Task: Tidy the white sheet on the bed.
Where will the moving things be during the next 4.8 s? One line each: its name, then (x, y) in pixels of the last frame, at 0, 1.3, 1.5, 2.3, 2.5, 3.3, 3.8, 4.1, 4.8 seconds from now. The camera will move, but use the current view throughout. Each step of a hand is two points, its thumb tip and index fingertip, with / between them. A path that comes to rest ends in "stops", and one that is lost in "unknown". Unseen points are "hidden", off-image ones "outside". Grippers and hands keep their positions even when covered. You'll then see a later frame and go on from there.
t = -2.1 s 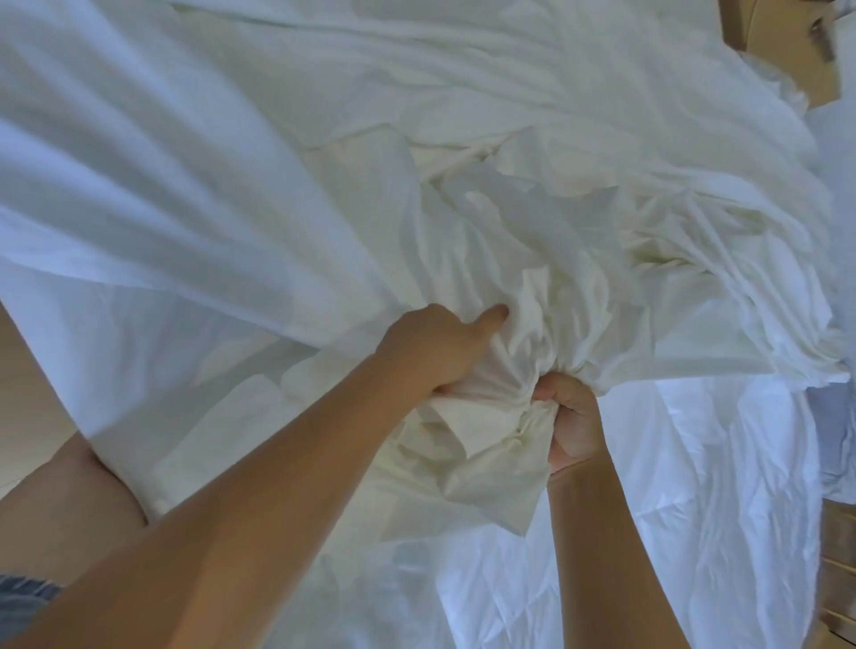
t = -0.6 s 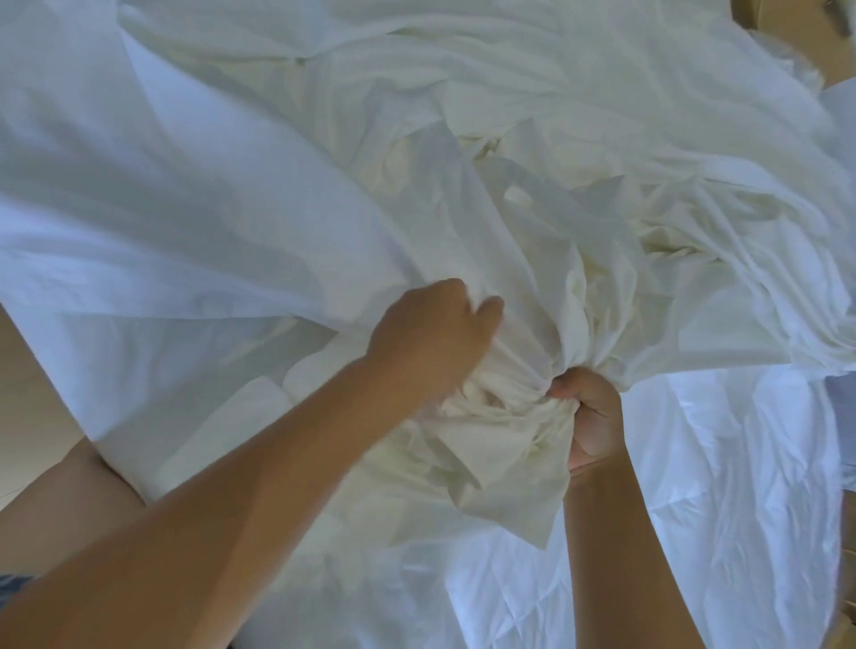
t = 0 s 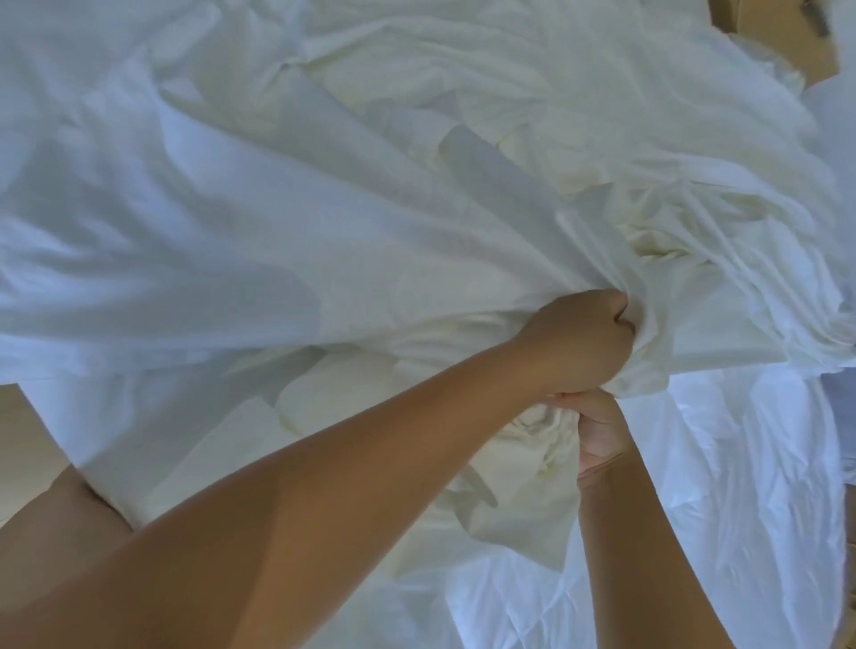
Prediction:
white sheet: (535, 248) (553, 249) (560, 253) (584, 256) (623, 280) (647, 282) (609, 316) (610, 287) (563, 305)
left hand: (613, 318)/(604, 338) (561, 340)/(560, 350) (577, 319)/(577, 341) (521, 292)/(482, 307) (627, 236)/(594, 262) (632, 262)/(608, 283) (645, 271)/(605, 271) (563, 323)/(513, 301) (495, 483)/(465, 495)
right hand: (554, 410)/(516, 372) (540, 393)/(539, 369) (549, 415)/(516, 380) (538, 425)/(493, 362) (568, 409)/(512, 350) (582, 423)/(519, 366) (560, 426)/(511, 364) (537, 423)/(523, 358) (537, 472)/(508, 392)

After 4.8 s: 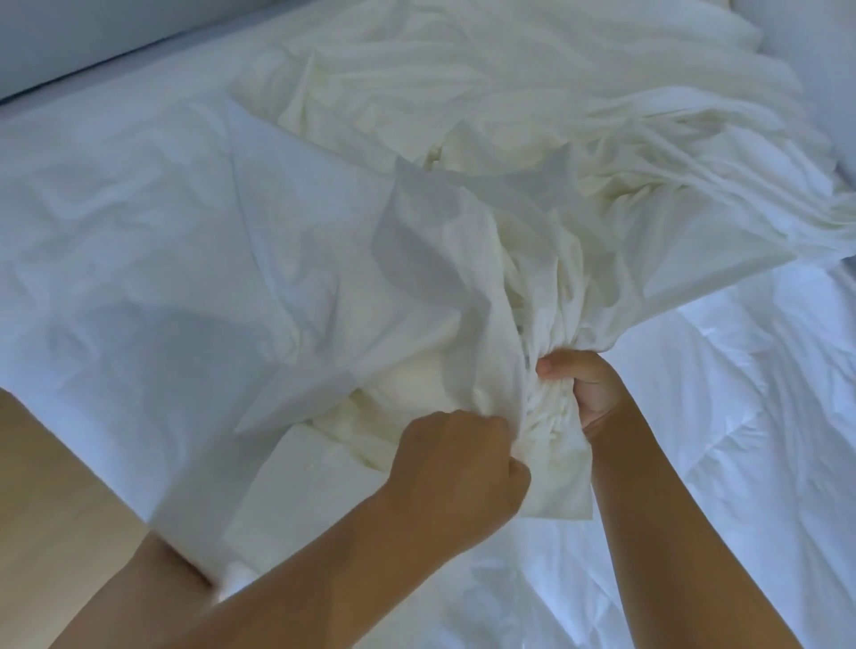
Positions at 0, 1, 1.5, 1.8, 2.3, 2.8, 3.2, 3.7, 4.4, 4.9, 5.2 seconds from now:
white sheet: (528, 254) (528, 240) (528, 253) (529, 267) (510, 259) (513, 260) (525, 267) (544, 258) (521, 264) (544, 262) (550, 263)
left hand: (518, 430)/(493, 448) (521, 306)/(502, 307) (444, 274)/(436, 277) (516, 205)/(485, 216) (513, 326)/(464, 313) (537, 372)/(537, 340) (500, 280)/(488, 303) (531, 272)/(526, 290) (480, 300)/(432, 336) (496, 229)/(492, 256) (514, 271)/(496, 301)
right hand: (547, 405)/(505, 346) (506, 336)/(488, 311) (546, 381)/(491, 337) (534, 397)/(492, 351) (518, 348)/(480, 329) (540, 353)/(504, 331) (530, 362)/(488, 323) (511, 361)/(512, 325) (512, 355)/(476, 317) (513, 351)/(478, 314) (503, 358)/(479, 322)

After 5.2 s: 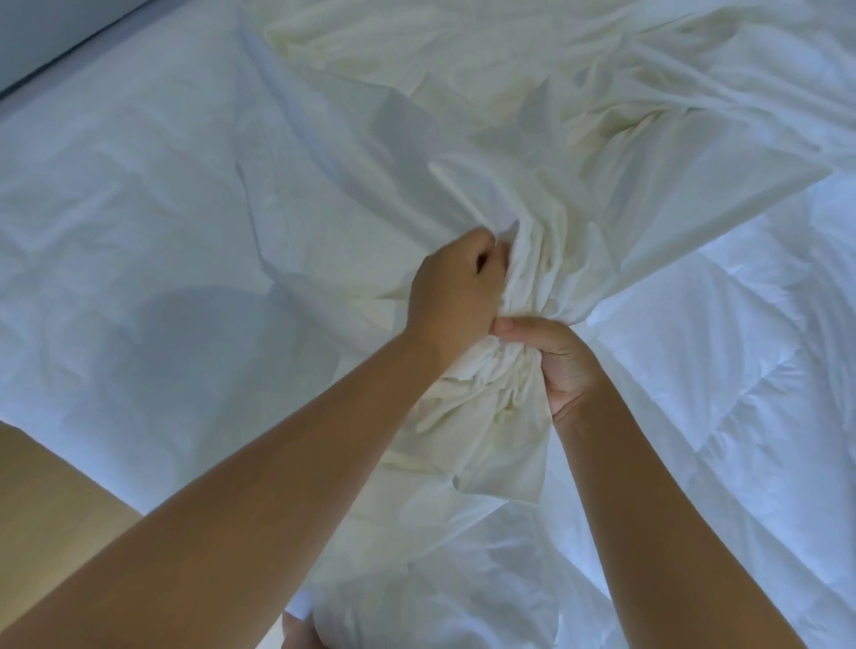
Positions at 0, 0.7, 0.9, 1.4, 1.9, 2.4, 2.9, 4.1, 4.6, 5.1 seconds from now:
white sheet: (535, 227) (549, 215) (533, 206) (496, 226) (503, 229) (513, 221) (506, 233) (526, 234) (540, 224) (546, 226)
left hand: (499, 240)/(480, 278) (529, 199)/(546, 215) (516, 240)/(529, 253) (449, 339)/(407, 372) (465, 262)/(473, 279) (523, 288)/(528, 281) (464, 291)/(450, 320) (484, 263)/(444, 301) (518, 184)/(513, 206) (533, 188)/(524, 189)
right hand: (490, 344)/(464, 304) (508, 328)/(486, 290) (485, 288)/(490, 263) (486, 313)/(453, 285) (486, 323)/(462, 295) (480, 289)/(457, 269) (471, 313)/(439, 298) (480, 334)/(458, 296) (467, 301)/(457, 269) (492, 305)/(459, 276)

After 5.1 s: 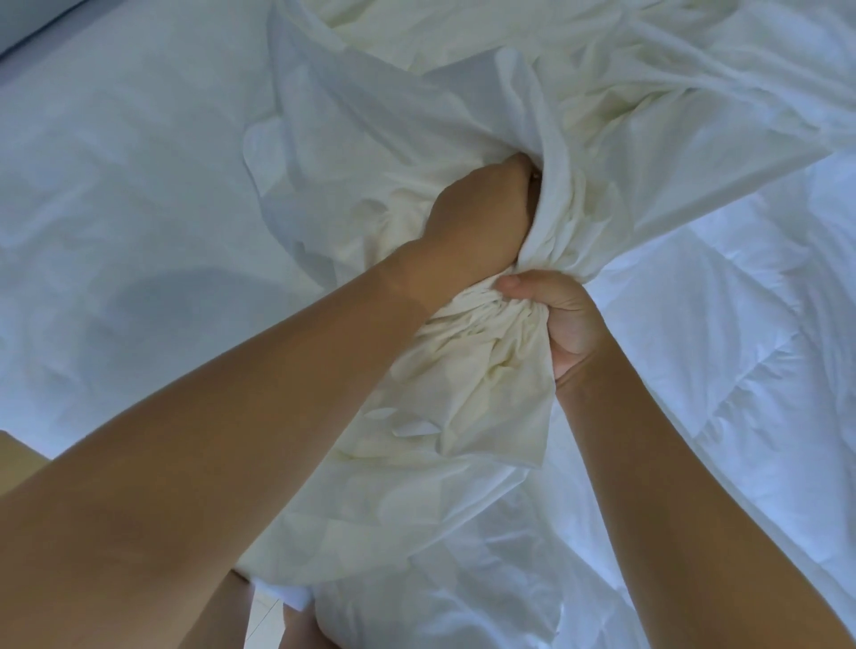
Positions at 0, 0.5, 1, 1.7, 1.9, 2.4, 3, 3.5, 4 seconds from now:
white sheet: (548, 214) (537, 207) (521, 222) (524, 207) (527, 200) (523, 209) (520, 217) stops
left hand: (534, 174)/(524, 175) (500, 187)/(515, 221) (450, 280)/(446, 280) (485, 185)/(490, 188) (505, 182)/(502, 194) (449, 255)/(443, 265) (447, 199)/(445, 252) (499, 233)/(512, 235) (486, 220)/(503, 211)
right hand: (496, 298)/(459, 268) (483, 310)/(459, 274) (490, 294)/(444, 280) (496, 290)/(454, 266) (493, 290)/(445, 267) (485, 271)/(445, 253) (494, 285)/(452, 261) (481, 277)/(462, 240) (506, 302)/(463, 260)

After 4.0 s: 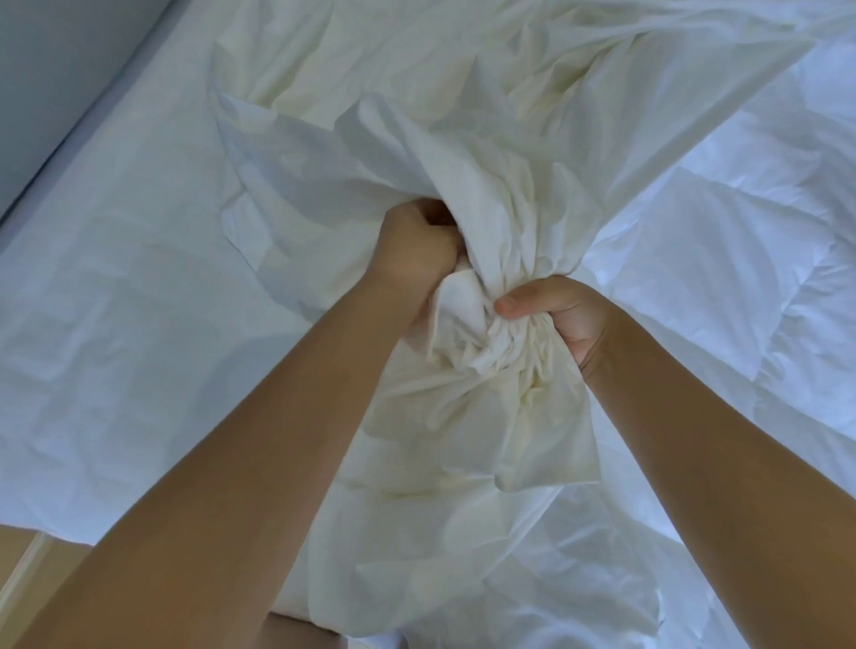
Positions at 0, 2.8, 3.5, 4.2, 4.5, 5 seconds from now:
white sheet: (495, 227) (483, 234) (512, 225) (400, 117) (449, 118) (463, 130)
white quilted duvet: (756, 301) (756, 301) outside outside outside (834, 327)
left hand: (464, 235)/(478, 220) (472, 396)/(472, 370) (451, 370)/(450, 348) (402, 281)/(407, 261) (431, 263)/(434, 254) (435, 279)/(429, 270)
right hand: (497, 318)/(448, 284) (504, 428)/(531, 423) (613, 389)/(594, 392) (458, 231)/(462, 221) (495, 313)/(540, 255) (501, 215)/(562, 225)

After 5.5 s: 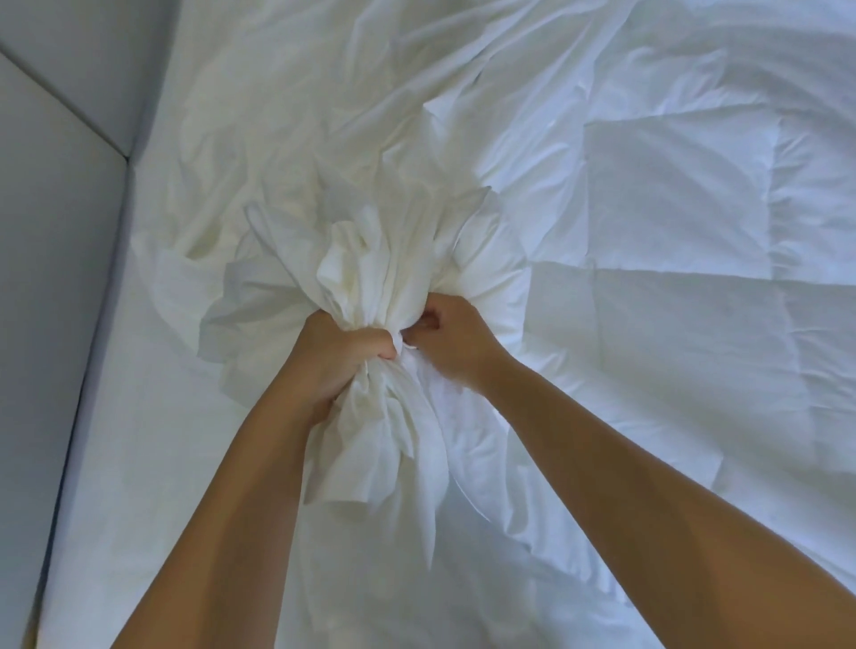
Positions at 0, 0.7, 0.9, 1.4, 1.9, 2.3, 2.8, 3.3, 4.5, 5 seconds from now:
white sheet: (361, 248) (362, 261) (362, 267) (358, 278) (361, 281) (358, 274) (354, 284) stops
white quilted duvet: (722, 281) (675, 293) (671, 296) (657, 299) (632, 303) (621, 296) (603, 302) (602, 300) (631, 325) (678, 343)
left hand: (395, 353)/(397, 334) (372, 326)/(424, 315) (372, 333)/(397, 331) (380, 347)/(383, 359) (365, 342)/(364, 338) (376, 353)/(389, 343) (380, 343)/(380, 355) (384, 358)/(383, 363) (369, 356)/(376, 365) (348, 353)/(317, 389)
right hand: (407, 331)/(406, 329) (352, 387)/(355, 349) (384, 368)/(391, 343) (405, 385)/(378, 361) (373, 379)/(361, 345) (396, 351)/(378, 348) (389, 355)/(366, 354) (406, 363)/(386, 359) (380, 366)/(386, 338) (414, 347)/(423, 338)

